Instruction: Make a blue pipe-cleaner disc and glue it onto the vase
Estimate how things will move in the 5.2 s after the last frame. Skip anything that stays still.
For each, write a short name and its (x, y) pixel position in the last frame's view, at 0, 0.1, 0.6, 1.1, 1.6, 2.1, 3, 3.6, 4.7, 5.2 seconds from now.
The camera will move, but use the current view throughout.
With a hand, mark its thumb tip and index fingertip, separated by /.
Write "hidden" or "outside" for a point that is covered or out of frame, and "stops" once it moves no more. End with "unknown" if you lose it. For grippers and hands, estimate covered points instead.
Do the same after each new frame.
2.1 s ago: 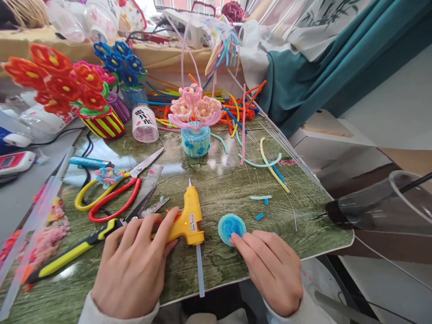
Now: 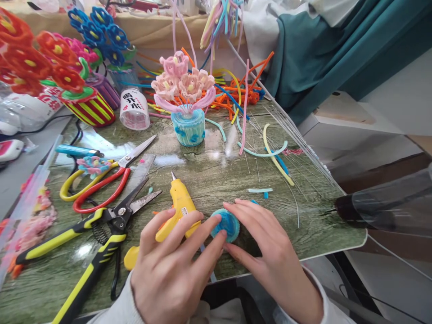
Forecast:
left hand: (219, 246)/(229, 238) (220, 244)/(228, 238) (218, 243)/(229, 239) (220, 261)/(229, 243) (217, 254)/(225, 236) (209, 249)/(214, 239) (221, 249)/(226, 235) (225, 252)/(226, 236) (205, 244)/(210, 234) (208, 240)/(217, 231)

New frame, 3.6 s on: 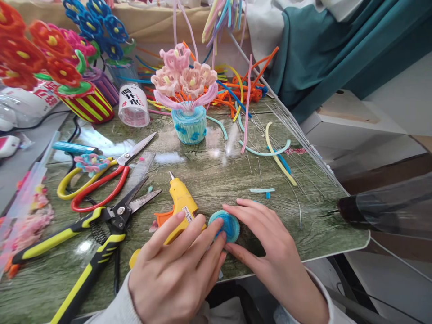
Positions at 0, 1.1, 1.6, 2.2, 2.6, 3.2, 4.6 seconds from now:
small blue pipe-cleaner piece: (226, 225) (223, 227) (223, 227) (221, 227) (223, 226) (229, 224) (236, 224)
light blue pipe-cleaner disc: (225, 227) (223, 228) (223, 228) (221, 227) (222, 227) (229, 224) (235, 224)
left hand: (226, 254)/(228, 237) (206, 246)/(211, 236) (210, 241)/(218, 232) (209, 244)/(213, 241) (214, 243)/(219, 237) (213, 222)/(217, 230) (227, 219)/(221, 234)
right hand: (226, 243)/(225, 209) (226, 245)/(223, 212) (226, 244)/(223, 212) (226, 244)/(224, 213) (228, 241)/(221, 211) (238, 235)/(229, 209) (241, 237)/(232, 210)

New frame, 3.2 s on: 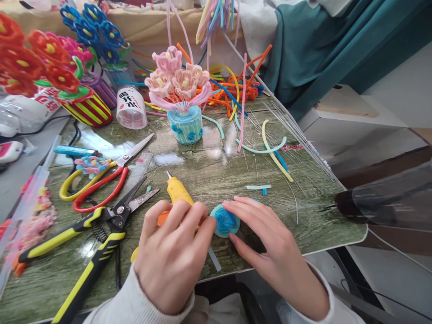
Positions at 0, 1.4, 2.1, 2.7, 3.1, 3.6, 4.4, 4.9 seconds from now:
left hand: (209, 219)/(213, 227) (222, 216)/(218, 230) (222, 216)/(216, 228) (226, 220)/(219, 231) (225, 224)/(223, 227) (228, 233)/(226, 232) (229, 230)/(225, 230) (182, 224)/(186, 220)

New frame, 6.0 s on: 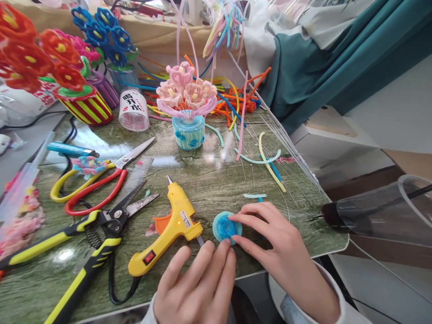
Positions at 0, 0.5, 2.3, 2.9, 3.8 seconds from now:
left hand: (226, 276)/(236, 255) (224, 252)/(230, 247) (236, 287)/(239, 288) (226, 283)/(232, 272) (217, 273)/(225, 263)
right hand: (236, 234)/(229, 221) (235, 235)/(231, 222) (240, 244)/(240, 218) (238, 239)/(233, 227) (233, 244)/(234, 219)

